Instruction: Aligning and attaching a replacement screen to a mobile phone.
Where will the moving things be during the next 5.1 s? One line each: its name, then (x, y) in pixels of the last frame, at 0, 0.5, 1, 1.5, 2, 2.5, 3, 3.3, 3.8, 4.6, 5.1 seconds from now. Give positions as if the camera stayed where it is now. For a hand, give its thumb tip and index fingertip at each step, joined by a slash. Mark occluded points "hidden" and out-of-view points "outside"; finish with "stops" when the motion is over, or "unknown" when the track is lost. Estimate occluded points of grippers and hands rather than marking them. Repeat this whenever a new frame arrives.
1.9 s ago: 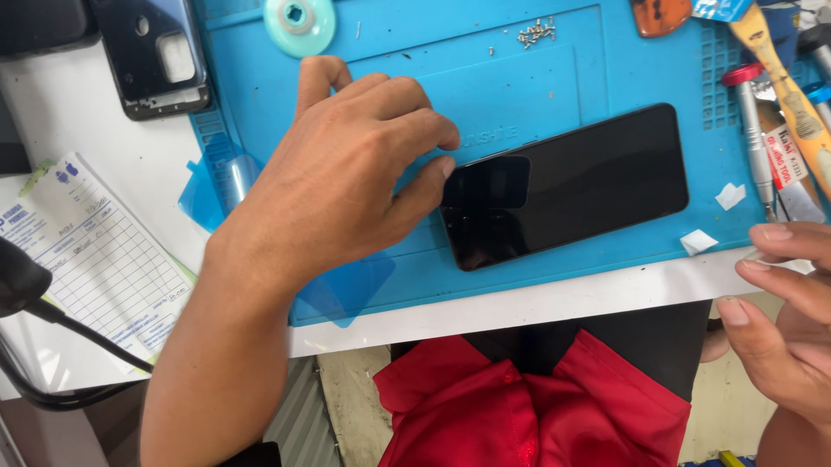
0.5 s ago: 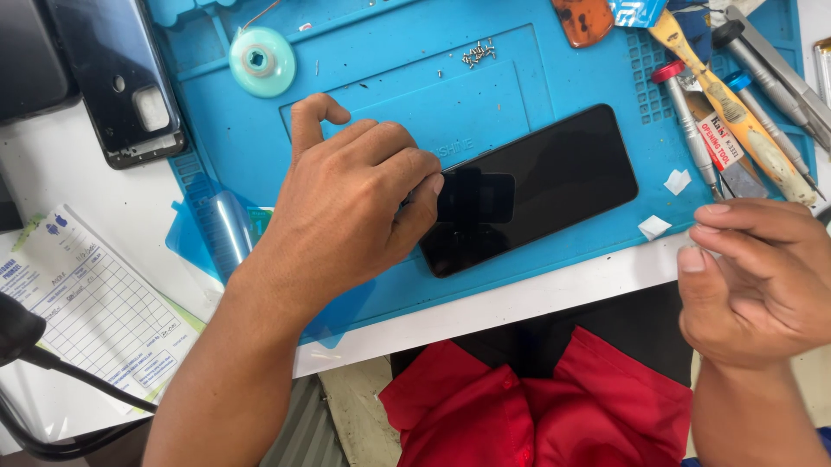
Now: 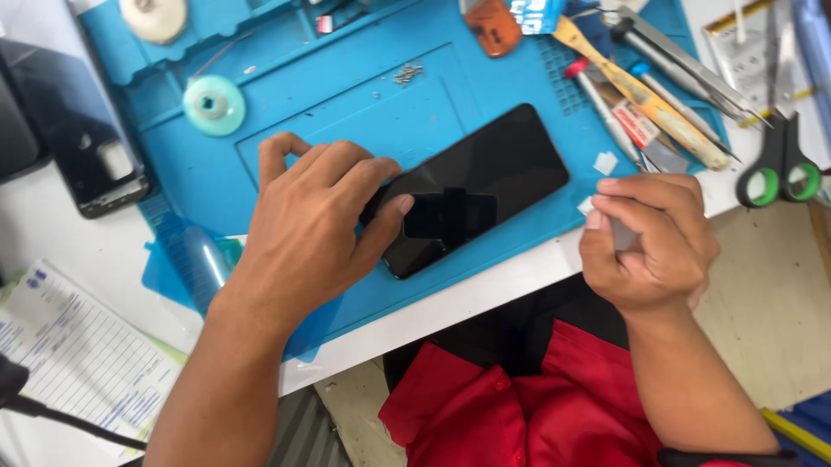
left hand: (405, 196)/(395, 171) (389, 195)/(379, 177) (412, 304)/(369, 187) (414, 306)/(356, 206) (411, 305)/(354, 208) (414, 305)/(353, 211) (415, 304)/(357, 211) (414, 306)/(356, 212) (418, 304)/(358, 210) (413, 302)/(358, 211) (447, 304)/(396, 160)
right hand: (602, 203)/(597, 199) (589, 187)/(603, 168) (488, 150)/(558, 172) (476, 160)/(555, 170) (457, 170)/(534, 174) (485, 162)/(565, 170) (462, 169)/(542, 172) (448, 173)/(520, 173) (472, 165)/(548, 169) (433, 171)/(503, 166) (593, 79)/(599, 33)

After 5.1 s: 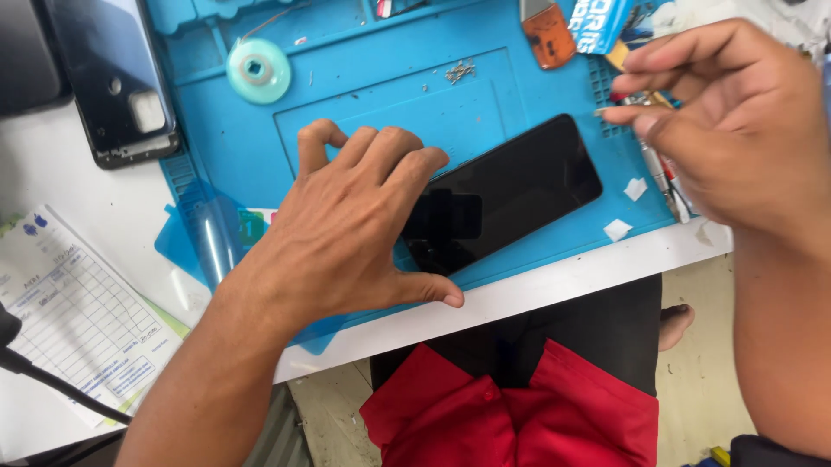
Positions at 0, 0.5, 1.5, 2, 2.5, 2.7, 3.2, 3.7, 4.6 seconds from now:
left hand: (468, 313)/(436, 163) (517, 242)/(501, 169) (501, 239)/(530, 129) (502, 250)/(523, 127) (502, 255)/(514, 130) (472, 287)/(458, 138) (396, 281)/(361, 203) (397, 282)/(360, 203) (400, 283)/(357, 198)
right hand: (635, 113)/(650, 70) (611, 105)/(614, 59) (651, 136)/(657, 88) (601, 151)/(593, 131) (582, 135)/(579, 141) (576, 135)/(579, 144) (573, 131)/(578, 135) (548, 173)/(572, 138) (531, 202)/(552, 159)

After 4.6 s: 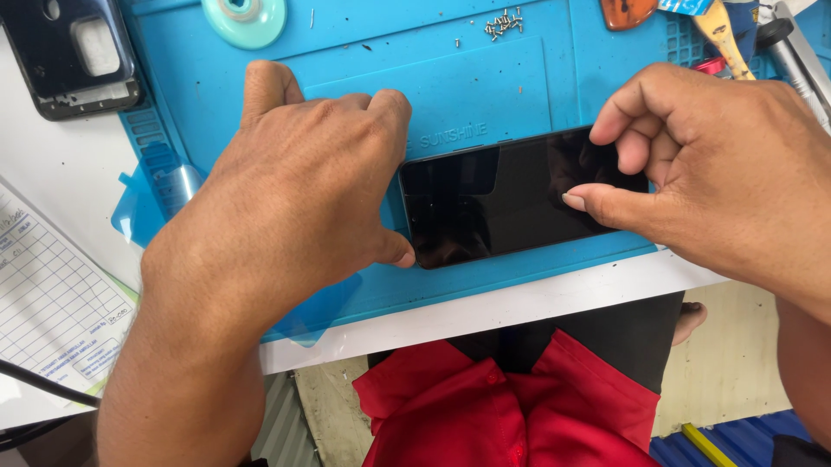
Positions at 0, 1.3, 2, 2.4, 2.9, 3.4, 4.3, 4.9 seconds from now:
left hand: (408, 275)/(365, 174) (409, 270)/(372, 162) (415, 274)/(373, 172) (413, 272)/(371, 167) (414, 270)/(372, 168) (410, 270)/(374, 166) stops
right hand: (571, 194)/(604, 144) (518, 211)/(540, 161) (578, 211)/(605, 169) (547, 215)/(570, 171) (521, 223)/(536, 174) (537, 201)/(563, 165) (549, 201)/(580, 154) (505, 218)/(524, 165)

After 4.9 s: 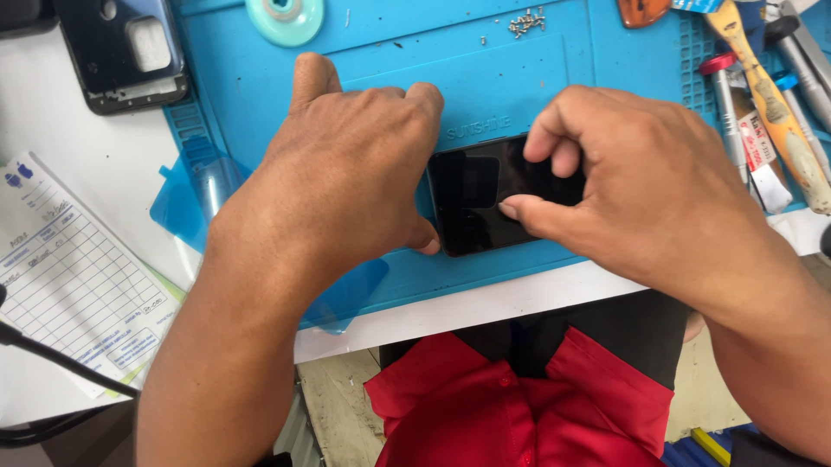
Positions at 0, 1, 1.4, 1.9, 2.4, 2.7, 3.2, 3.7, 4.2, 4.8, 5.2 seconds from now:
right hand: (523, 207)/(543, 155) (591, 195)/(633, 152) (566, 206)/(607, 163) (545, 218)/(564, 171) (488, 244)/(497, 195) (567, 191)/(598, 151) (540, 218)/(558, 176) (500, 231)/(511, 186) (474, 236)/(483, 193) (487, 229)/(499, 192) (462, 244)/(471, 204)

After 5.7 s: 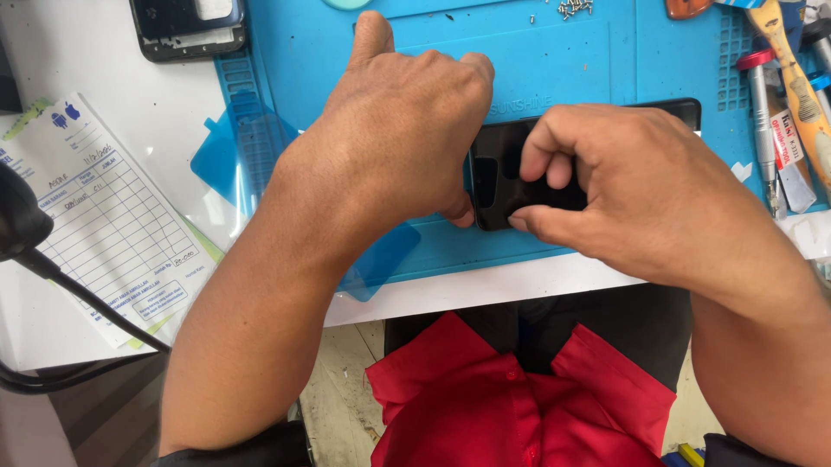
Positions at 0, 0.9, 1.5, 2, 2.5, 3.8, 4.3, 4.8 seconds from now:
left hand: (458, 237)/(448, 122) (462, 237)/(447, 122) (455, 229)/(444, 126) (462, 233)/(444, 124) (466, 231)/(442, 132) (473, 235)/(445, 136) stops
right hand: (528, 220)/(537, 182) (518, 203)/(531, 180) (503, 213)/(516, 185) (550, 214)/(561, 184) (610, 205)/(636, 188) (633, 206)/(660, 189) (662, 201)/(687, 179) (616, 200)/(644, 188)

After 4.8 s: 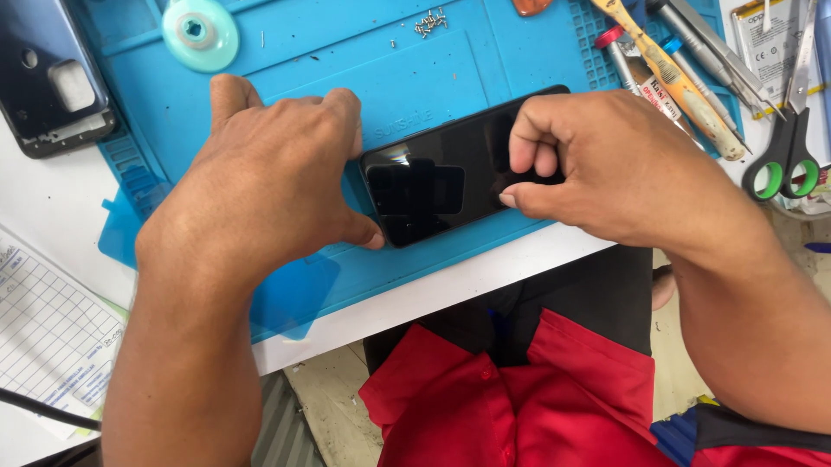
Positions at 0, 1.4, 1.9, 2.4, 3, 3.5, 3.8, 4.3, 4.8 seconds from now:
left hand: (387, 254)/(333, 168) (335, 255)/(296, 173) (331, 251)/(296, 165) (360, 245)/(313, 160) (379, 249)/(326, 166) (383, 252)/(329, 159) (388, 250)/(329, 159) (375, 251)/(324, 158) (380, 249)/(327, 159)
right hand: (511, 196)/(531, 181) (561, 193)/(566, 188) (531, 198)/(528, 195) (559, 200)/(565, 195) (544, 163)/(577, 157) (499, 186)/(524, 183) (474, 204)/(491, 196) (414, 234)/(429, 229) (447, 216)/(471, 217)

